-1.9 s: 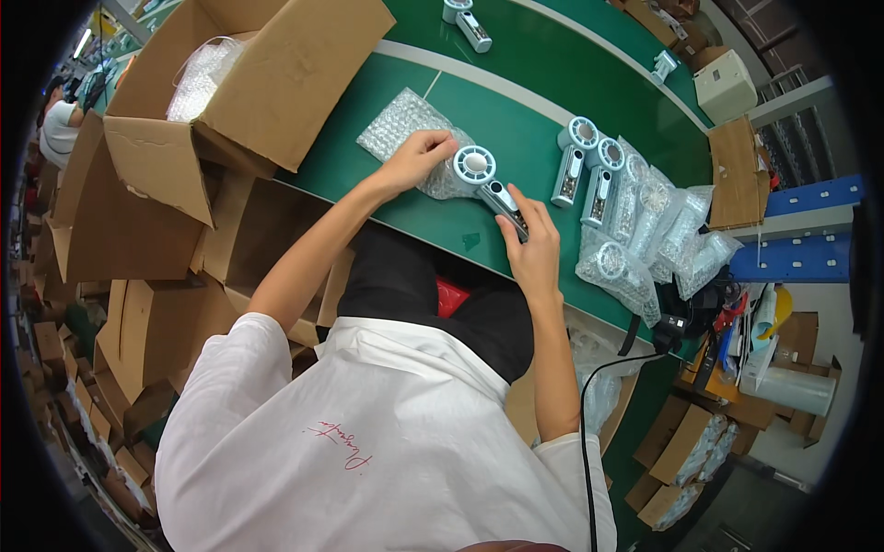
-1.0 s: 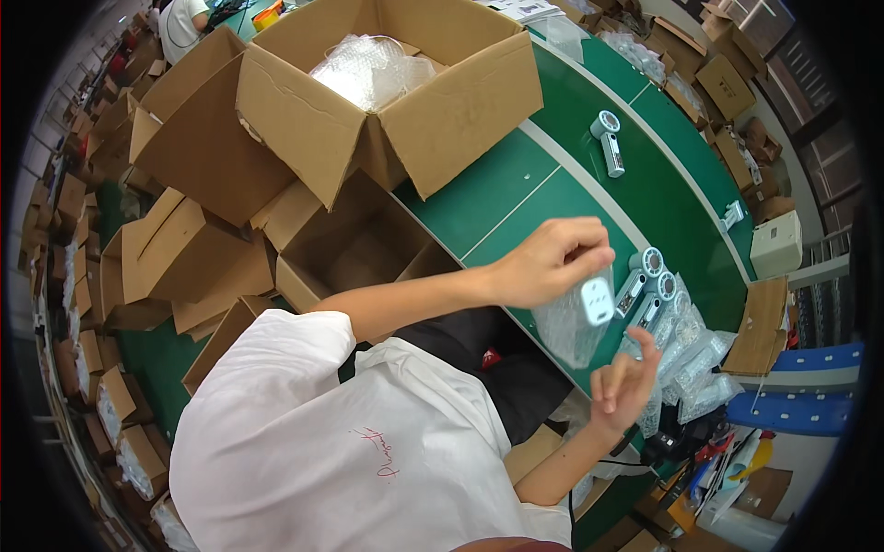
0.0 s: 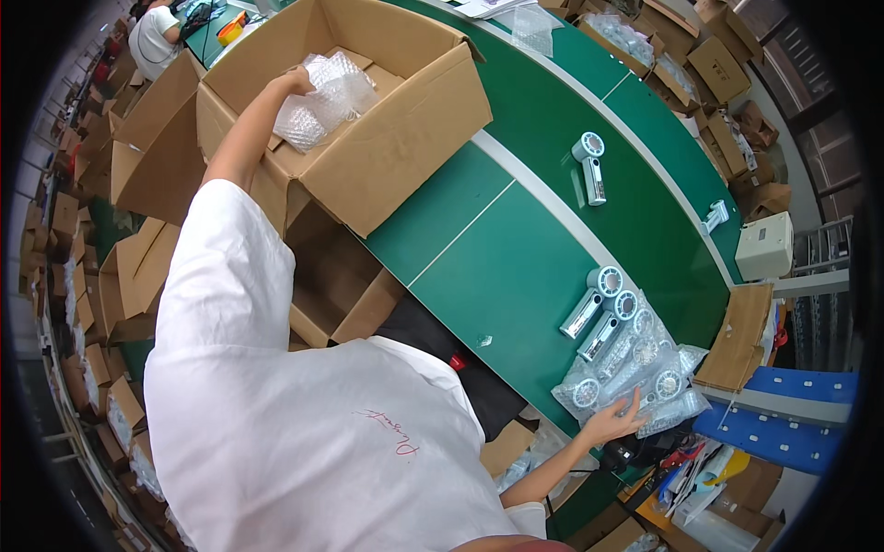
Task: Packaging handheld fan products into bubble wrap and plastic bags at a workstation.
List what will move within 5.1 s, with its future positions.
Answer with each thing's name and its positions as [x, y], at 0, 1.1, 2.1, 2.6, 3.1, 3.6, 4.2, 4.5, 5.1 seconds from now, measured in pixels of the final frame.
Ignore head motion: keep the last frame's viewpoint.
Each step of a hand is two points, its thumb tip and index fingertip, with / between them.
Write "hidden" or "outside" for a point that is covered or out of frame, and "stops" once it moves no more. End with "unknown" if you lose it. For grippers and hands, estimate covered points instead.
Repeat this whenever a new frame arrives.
light blue handheld fan: [609, 324] [609, 324] [621, 316] [520, 293] [519, 298] [593, 327] [583, 348] [629, 340] [619, 318]
bubble wrap bag: hidden hidden [479, 250] [465, 241] [472, 243] [602, 264] [583, 345] [629, 340] [614, 324]
bubble wrap bag: hidden hidden hidden hidden hidden [512, 273] [512, 273] [512, 273] [492, 257]
left hand: [311, 89]/[297, 77] outside [494, 286]/[495, 279] [490, 269]/[486, 269] [519, 247]/[514, 246] [568, 335]/[562, 333] [621, 411]/[620, 410] [524, 325]/[520, 310] [488, 291]/[482, 290]
right hand: [622, 401]/[635, 387] [613, 399]/[627, 390] [603, 339]/[618, 335] [515, 324]/[532, 307] [511, 330]/[531, 308] [595, 358]/[589, 340] [638, 411]/[610, 365] [597, 365]/[607, 343] [679, 272]/[690, 266]

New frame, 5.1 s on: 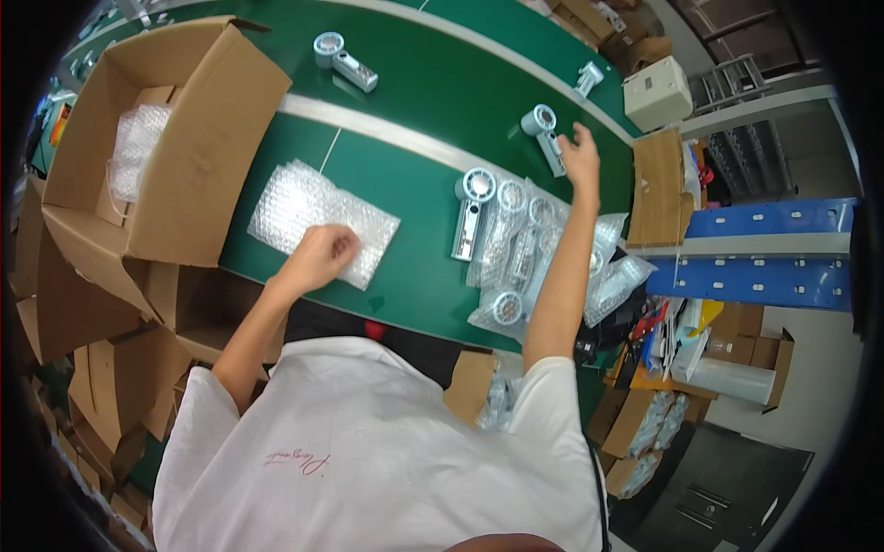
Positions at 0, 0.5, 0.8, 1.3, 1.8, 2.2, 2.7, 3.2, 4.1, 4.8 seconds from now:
light blue handheld fan: [547, 138] [541, 159] [427, 279] [376, 271] [389, 280] [428, 280] [505, 321] [519, 261] [521, 246] [521, 246]
light blue handheld fan: [471, 211] [471, 211] [471, 211] [471, 211] [471, 211] [471, 211] [471, 211] [471, 211] [463, 203] [382, 259]
bubble wrap bag: [326, 224] [326, 227] [327, 226] [324, 230] [337, 231] [385, 230] [491, 328] [515, 267] [523, 254] [523, 254]
bubble wrap bag: hidden hidden hidden hidden hidden [335, 254] [335, 254] [335, 254] [331, 226] [328, 225]
left hand: [353, 253]/[347, 255] [356, 252]/[344, 257] [353, 245]/[348, 246] [346, 232]/[346, 241] [384, 256]/[375, 259] [432, 320]/[427, 324] [508, 280]/[498, 292] [476, 315]/[467, 309] [370, 250]/[363, 252] [346, 223]/[346, 229]
right hand: [559, 144]/[570, 134] [524, 176]/[518, 163] [423, 301]/[422, 265] [382, 292]/[395, 258] [407, 288]/[412, 255] [480, 298]/[440, 275] [566, 363]/[526, 305] [518, 303]/[507, 271] [461, 219]/[476, 207] [394, 290]/[404, 250]

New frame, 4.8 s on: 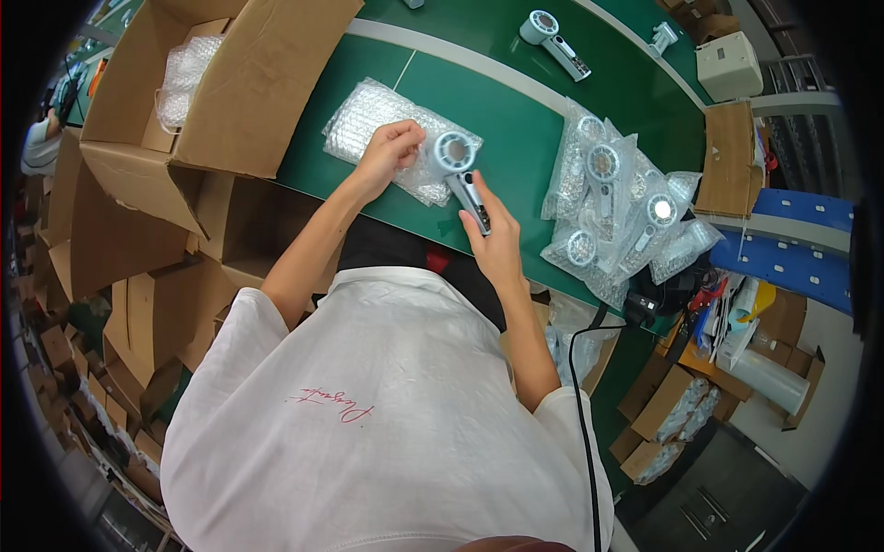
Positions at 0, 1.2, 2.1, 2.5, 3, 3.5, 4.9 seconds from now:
light blue handheld fan: [461, 177] [511, 193] [539, 126] stops
light blue handheld fan: [555, 43] [555, 43] [601, 71] [631, 78] [485, 196] [428, 167] [560, 131]
bubble wrap bag: [403, 138] [507, 186] [530, 135] stops
bubble wrap bag: hidden [378, 205] [381, 119] [378, 122] [380, 133] [371, 129] [555, 124]
left hand: [421, 142]/[420, 149] [501, 273]/[502, 271] [429, 158]/[429, 140] [416, 165]/[421, 149] [405, 168]/[404, 161] [391, 133]/[391, 133] [590, 202]/[581, 200]
right hand: [466, 217]/[481, 175] [565, 191]/[525, 177] [606, 91]/[610, 82] [586, 106]/[609, 90] [470, 214]/[484, 182] [440, 205]/[454, 169] [597, 180]/[575, 151]

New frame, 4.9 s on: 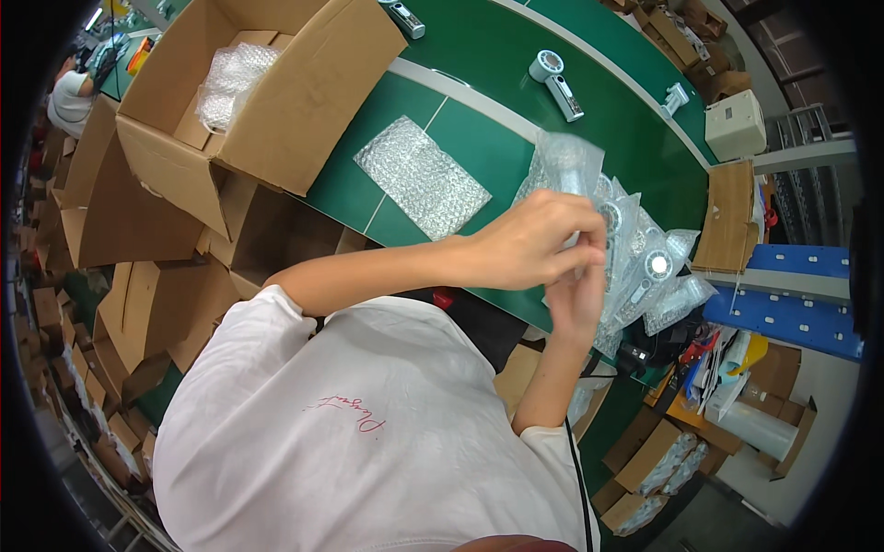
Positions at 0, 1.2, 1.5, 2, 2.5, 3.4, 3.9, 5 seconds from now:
light blue handheld fan: [570, 186] [568, 210] [568, 210] [568, 210] hidden hidden hidden [569, 207]
light blue handheld fan: [557, 83] [591, 90] [518, 199] [473, 240] [483, 347] [527, 437] [534, 445] hidden
bubble wrap bag: [566, 179] [564, 217] [564, 217] [564, 217] hidden hidden hidden [569, 207]
bubble wrap bag: [423, 178] [419, 172] [420, 171] [424, 177] [473, 281] [542, 426] [530, 444] hidden
left hand: [591, 253]/[583, 251] [438, 221]/[440, 215] [443, 214]/[438, 214] [432, 202]/[434, 197] [451, 341]/[456, 342] [501, 450]/[502, 448] [513, 435]/[514, 435] [547, 220]/[563, 225]
right hand: [600, 234]/[582, 206] [591, 112]/[596, 111] [512, 238]/[528, 213] [476, 268]/[488, 241] [478, 363]/[482, 342] [504, 456]/[501, 445] [513, 455]/[513, 461] [588, 329]/[617, 327]

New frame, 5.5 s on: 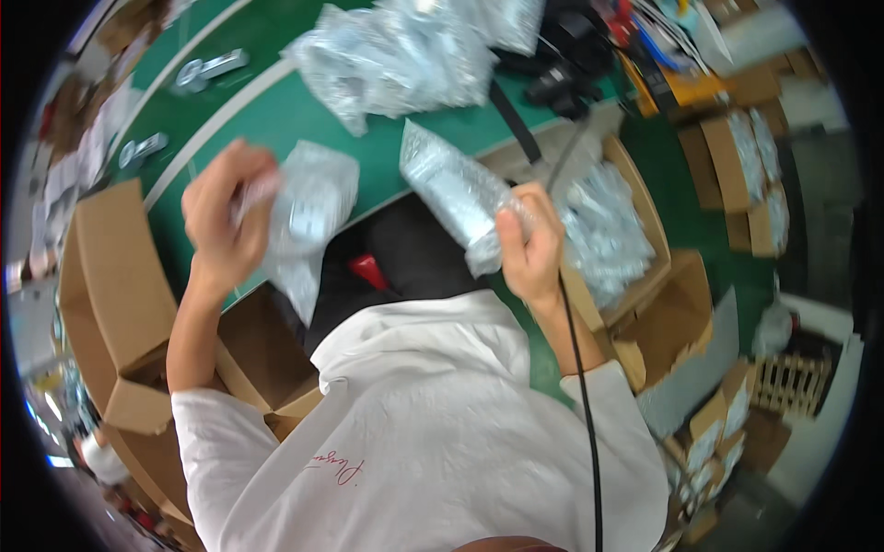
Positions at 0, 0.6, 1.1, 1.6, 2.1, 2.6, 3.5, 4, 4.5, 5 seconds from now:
light blue handheld fan: [438, 36] [438, 36] [438, 36] [438, 36] [438, 36] [438, 36] [438, 36] [433, 13] [457, 26] [460, 53]
light blue handheld fan: [360, 62] [360, 62] [360, 62] [360, 62] [358, 74] [357, 84] [259, 393] [295, 351] hidden hidden
light blue handheld fan: [290, 207] [541, 280] [567, 257] [564, 297] [615, 272] [623, 278] hidden hidden hidden hidden
bubble-wrapped handheld fan: [463, 197] [634, 243] hidden hidden hidden hidden hidden hidden hidden hidden
bubble wrap bag: [441, 42] [441, 42] [441, 42] [441, 42] [441, 42] [441, 42] [441, 42] [433, 14] [456, 26] [460, 54]
bubble wrap bag: [363, 64] [363, 64] [363, 64] [363, 64] [359, 74] [357, 84] [257, 402] [295, 351] hidden hidden
bubble wrap bag: [297, 221] [541, 280] [567, 257] [562, 302] [615, 272] [623, 278] hidden hidden hidden hidden
left hand: [269, 184]/[270, 171] [536, 271]/[550, 263] [575, 263]/[584, 259] [551, 331]/[558, 327] [399, 191]/[409, 177] [339, 105]/[353, 78] [262, 374]/[242, 380] [286, 351]/[280, 347] [327, 333]/[342, 326] [379, 359]/[366, 355]
right hand: [503, 215]/[502, 213] [648, 227]/[643, 236] [544, 272]/[504, 270] [583, 301]/[563, 281] [617, 270]/[619, 268] [601, 291]/[612, 286] [510, 252]/[506, 239] [395, 58]/[435, 13] [451, 55]/[473, 24] [481, 30]/[478, 26]

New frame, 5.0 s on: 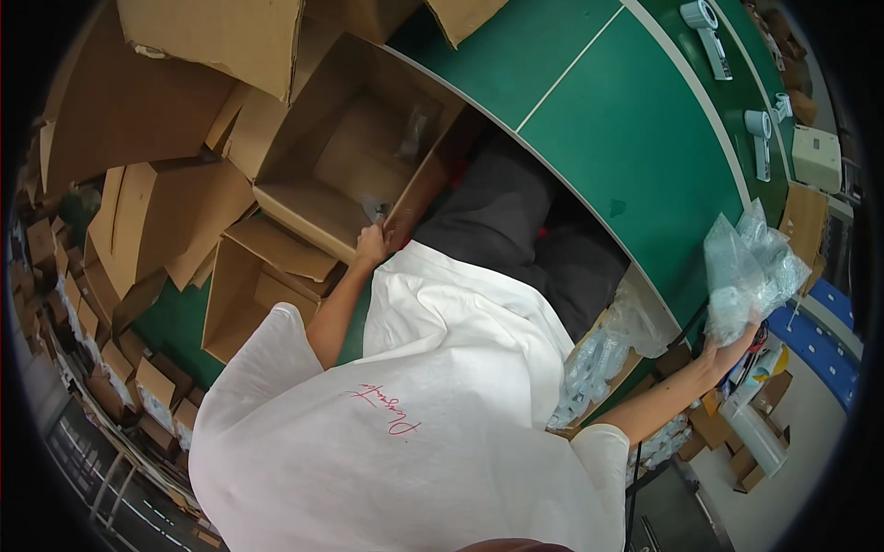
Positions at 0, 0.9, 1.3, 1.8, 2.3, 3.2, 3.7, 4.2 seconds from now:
light blue handheld fan: [747, 231] [747, 231] [747, 231] [744, 225] [741, 204] [718, 240] [611, 338] [596, 364]
bubble-wrapped handheld fan: [758, 313] [758, 313] [758, 313] [745, 244] [754, 240] [764, 286] [551, 401] [618, 353]
bubble wrap bag: [745, 234] [745, 234] [745, 234] [748, 227] [741, 206] [719, 241] [611, 338] [596, 364]
left hand: [389, 239]/[381, 221] [351, 164]/[354, 158] [416, 141]/[419, 127] [716, 240]/[735, 215] [728, 217]/[733, 192] [702, 225]/[710, 213] [586, 301]/[594, 292] [579, 345]/[586, 345]
right hand: [750, 313]/[747, 296] [327, 193]/[331, 190] [748, 275]/[756, 303] [753, 219]/[754, 239] [747, 217]/[754, 225] [760, 283]/[763, 297] [552, 425]/[549, 410] [612, 350]/[612, 357]

